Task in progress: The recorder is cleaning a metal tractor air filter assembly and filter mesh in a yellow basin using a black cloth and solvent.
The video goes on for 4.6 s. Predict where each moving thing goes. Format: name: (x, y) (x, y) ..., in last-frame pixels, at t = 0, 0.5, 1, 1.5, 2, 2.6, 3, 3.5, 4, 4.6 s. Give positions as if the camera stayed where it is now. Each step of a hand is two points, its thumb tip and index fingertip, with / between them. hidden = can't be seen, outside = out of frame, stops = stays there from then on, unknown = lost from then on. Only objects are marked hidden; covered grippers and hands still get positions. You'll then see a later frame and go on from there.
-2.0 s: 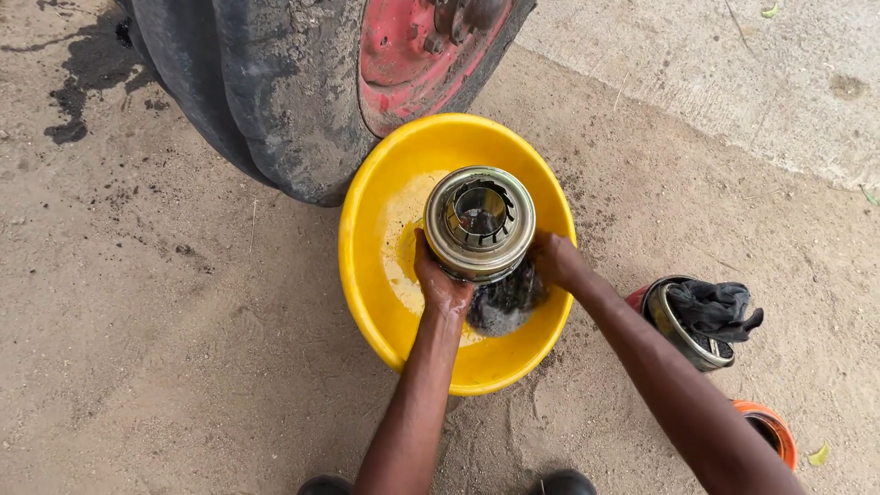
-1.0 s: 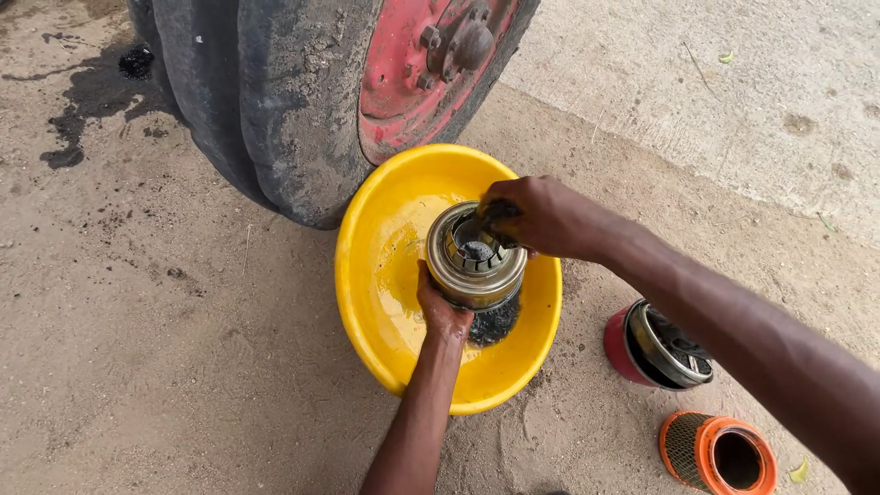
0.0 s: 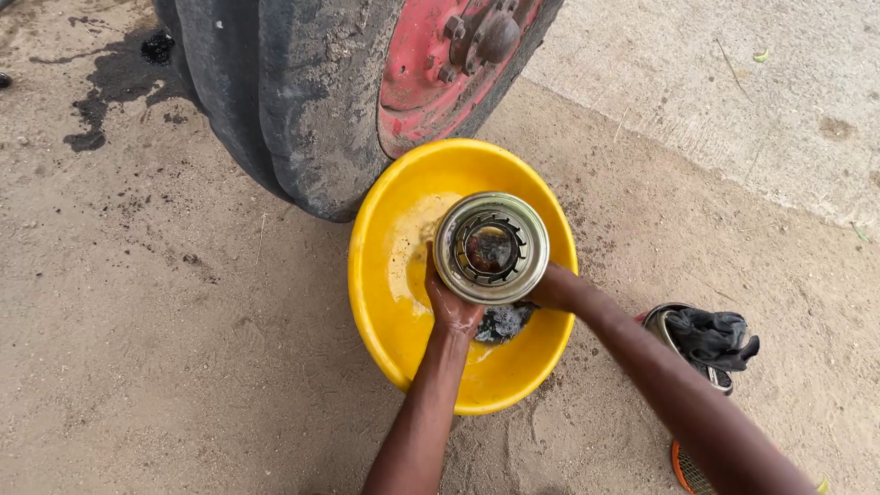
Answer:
cylindrical metal air filter canister: (490, 249) (483, 237) (472, 236) (475, 243) (478, 247) (488, 250) (490, 241) (482, 235) (480, 234) (488, 247)
small wet black scrubbing rag: (513, 249) (543, 266) (571, 281) (502, 181) (495, 223) (490, 252) (507, 252) (553, 254) (513, 240) (492, 250)
left hand: (429, 247)/(455, 227) (411, 235)/(442, 218) (404, 249)/(425, 226) (411, 260)/(420, 251) (411, 261)/(427, 246) (420, 243)/(455, 227) (415, 237)/(446, 215) (415, 229)/(444, 210) (414, 234)/(443, 213) (426, 240)/(460, 233)
right hand: (516, 294)/(506, 285) (502, 291)/(500, 265) (563, 250)/(545, 253) (516, 201)/(512, 199) (535, 159)/(535, 176) (507, 322)/(495, 305) (496, 317)/(493, 308) (537, 267)/(533, 264) (529, 276)/(523, 272) (512, 274)/(519, 238)

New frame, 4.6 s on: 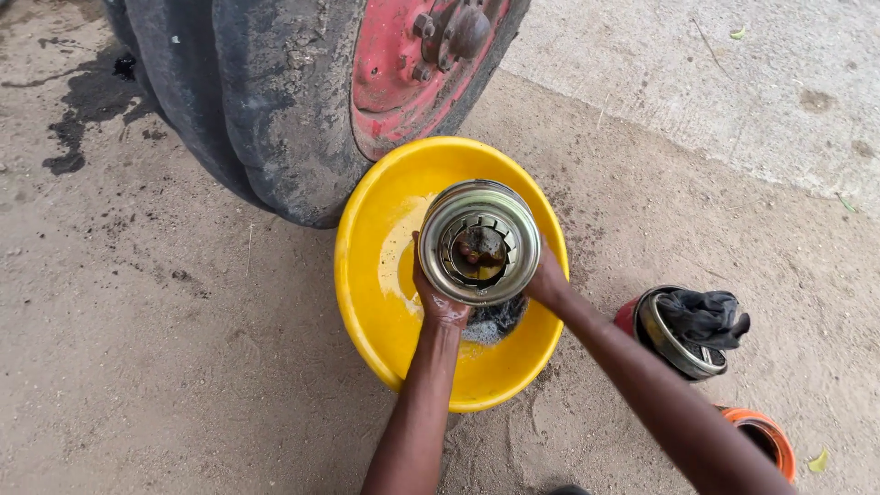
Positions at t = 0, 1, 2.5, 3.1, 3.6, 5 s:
cylindrical metal air filter canister: (478, 242) (471, 241) (467, 237) (557, 153) (486, 242) (550, 230)
small wet black scrubbing rag: (483, 245) (554, 296) (530, 208) (521, 291) stops
left hand: (416, 239)/(449, 231) (421, 250)/(443, 229) (401, 248)/(427, 226) (447, 173)/(475, 133) (417, 246)/(447, 220) (507, 211)/(507, 192)
right hand: (505, 268)/(510, 231) (551, 261)/(526, 276) (523, 211)/(530, 213) (618, 174)/(642, 106) (493, 256)/(536, 209) (595, 226)/(594, 216)

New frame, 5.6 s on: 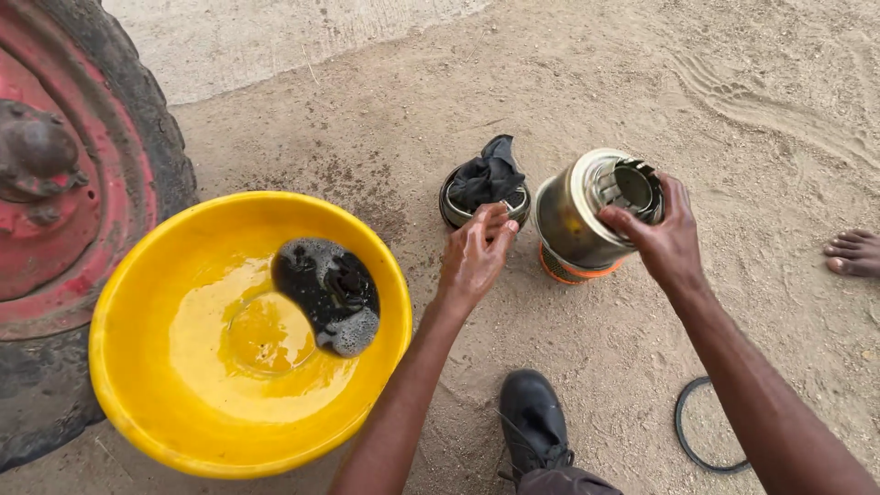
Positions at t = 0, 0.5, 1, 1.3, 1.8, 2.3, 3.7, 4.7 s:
cylindrical metal air filter canister: (594, 210) (599, 249) stops
round metal filter mesh disc: (485, 201) (485, 201) (497, 193) (427, 191) (272, 271) (237, 301) (230, 303) (243, 292)
black cloth: (488, 173) (488, 173) (503, 161) (445, 153) (331, 217) (273, 295) (279, 311) (298, 334)
left hand: (515, 224)/(505, 209) (477, 242)/(480, 196) (445, 224)/(429, 201) (426, 205)/(396, 181) (281, 279)/(258, 244) (207, 319)/(198, 286) (152, 323)/(182, 308) (234, 309)/(218, 288)
right hand: (603, 218)/(643, 178) (548, 214)/(576, 159) (488, 214)/(486, 170) (410, 198)/(435, 150) (318, 193)/(310, 182) (266, 381)/(280, 306) (253, 375)/(259, 321) (267, 350)/(270, 314)

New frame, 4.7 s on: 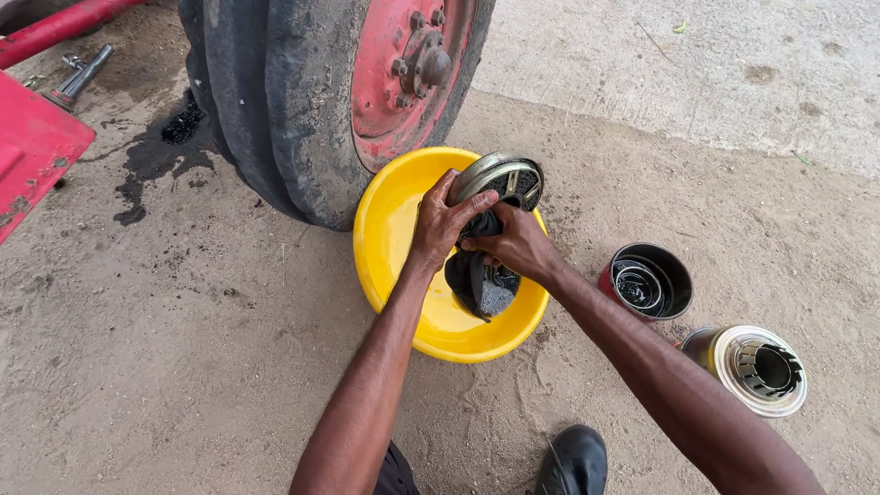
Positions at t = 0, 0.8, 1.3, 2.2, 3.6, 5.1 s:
round metal filter mesh disc: (498, 193) (484, 189) (495, 197) (555, 141) (591, 128) (573, 146)
black cloth: (478, 254) (488, 245) (506, 241) (626, 169) (554, 190) (574, 189)
left hand: (492, 197)/(484, 181) (477, 172)/(469, 177) (483, 174)/(477, 177) (567, 119)/(541, 128) (586, 133)/(575, 116) (576, 136)/(562, 146)
right hand: (466, 245)/(477, 227) (482, 227)/(486, 216) (513, 217)/(523, 215) (648, 143)/(648, 139) (554, 177)/(570, 162) (568, 181)/(579, 165)

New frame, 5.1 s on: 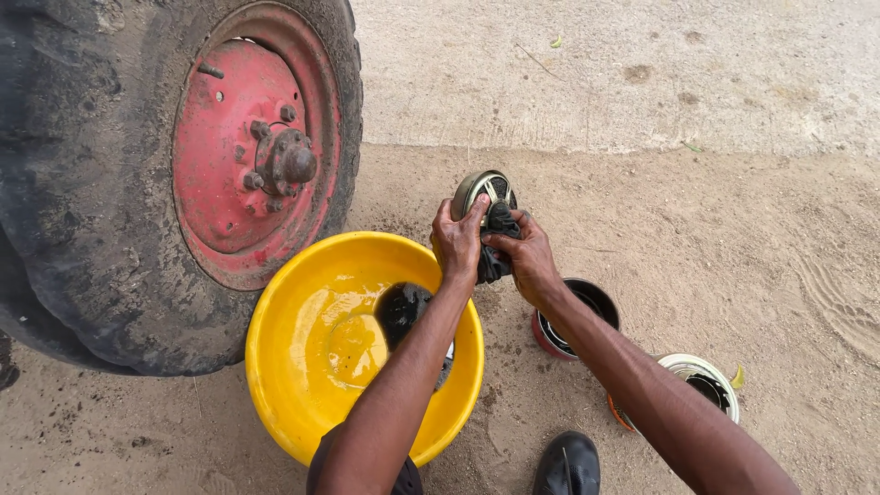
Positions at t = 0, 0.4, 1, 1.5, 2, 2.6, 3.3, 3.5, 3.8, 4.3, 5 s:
round metal filter mesh disc: (484, 206) (465, 212) (467, 218) (467, 213) (472, 207) (491, 225) (490, 205) (491, 217) (487, 229) (477, 232) (479, 235)
black cloth: (498, 245) (495, 240) (548, 169) (546, 195) (531, 176) (540, 204) (484, 257) (485, 274) (487, 271) (491, 261) (555, 183)
left hand: (484, 197)/(473, 205) (456, 193)/(449, 196) (454, 194)/(449, 197) (456, 191)/(447, 196) (456, 189)/(449, 187) (491, 206)/(452, 193) (495, 202)/(486, 192) (498, 206)/(485, 204) (491, 202)/(479, 209) (469, 200)/(469, 205) (464, 205)/(464, 208)
right hand: (489, 239)/(497, 217) (509, 233)/(507, 213) (562, 159)/(558, 144) (576, 133)/(571, 133) (563, 144)/(540, 149) (500, 277)/(493, 230) (488, 249)/(478, 233) (495, 257)/(484, 246) (501, 259)/(486, 248) (511, 257)/(494, 235) (555, 170)/(558, 162)

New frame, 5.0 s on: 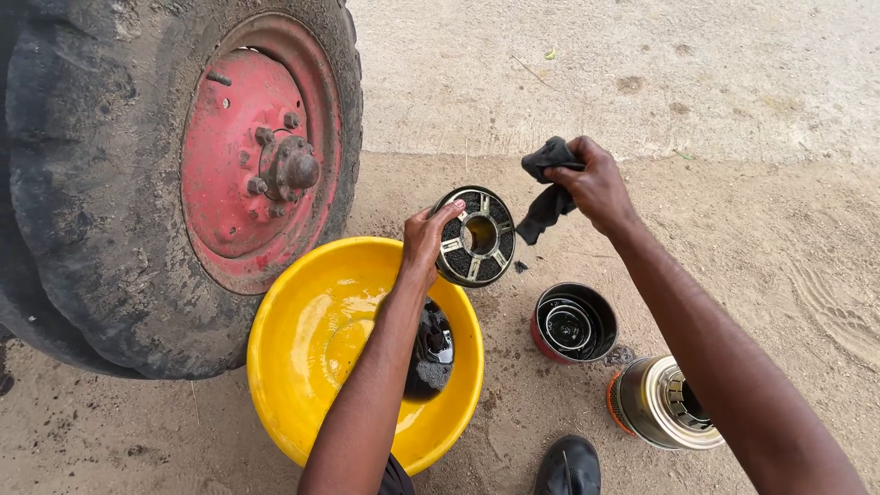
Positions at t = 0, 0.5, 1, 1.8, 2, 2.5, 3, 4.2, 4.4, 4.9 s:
round metal filter mesh disc: (474, 237) (470, 241) (475, 226) (487, 234) (486, 232) (481, 224) (463, 205) (482, 204) (487, 213) (464, 198)
black cloth: (549, 186) (543, 179) (493, 221) (519, 231) (518, 228) (491, 252) (477, 260) (562, 175) (552, 190) (508, 230)
left hand: (460, 207)/(460, 210) (461, 207)/(461, 211) (462, 198)/(464, 200) (500, 218)/(473, 206) (497, 214)/(480, 216) (486, 199)/(469, 214) (468, 194)/(444, 206) (445, 181)/(453, 175) (439, 181)/(449, 186) (436, 175)/(466, 170)
right hand: (549, 172)/(552, 164) (561, 146)/(563, 144) (495, 248)/(487, 243) (484, 277)/(483, 260) (489, 274)/(489, 262) (493, 259)/(486, 247) (497, 247)/(480, 228) (568, 158)/(563, 153) (553, 213)/(542, 211) (511, 219)/(500, 216)

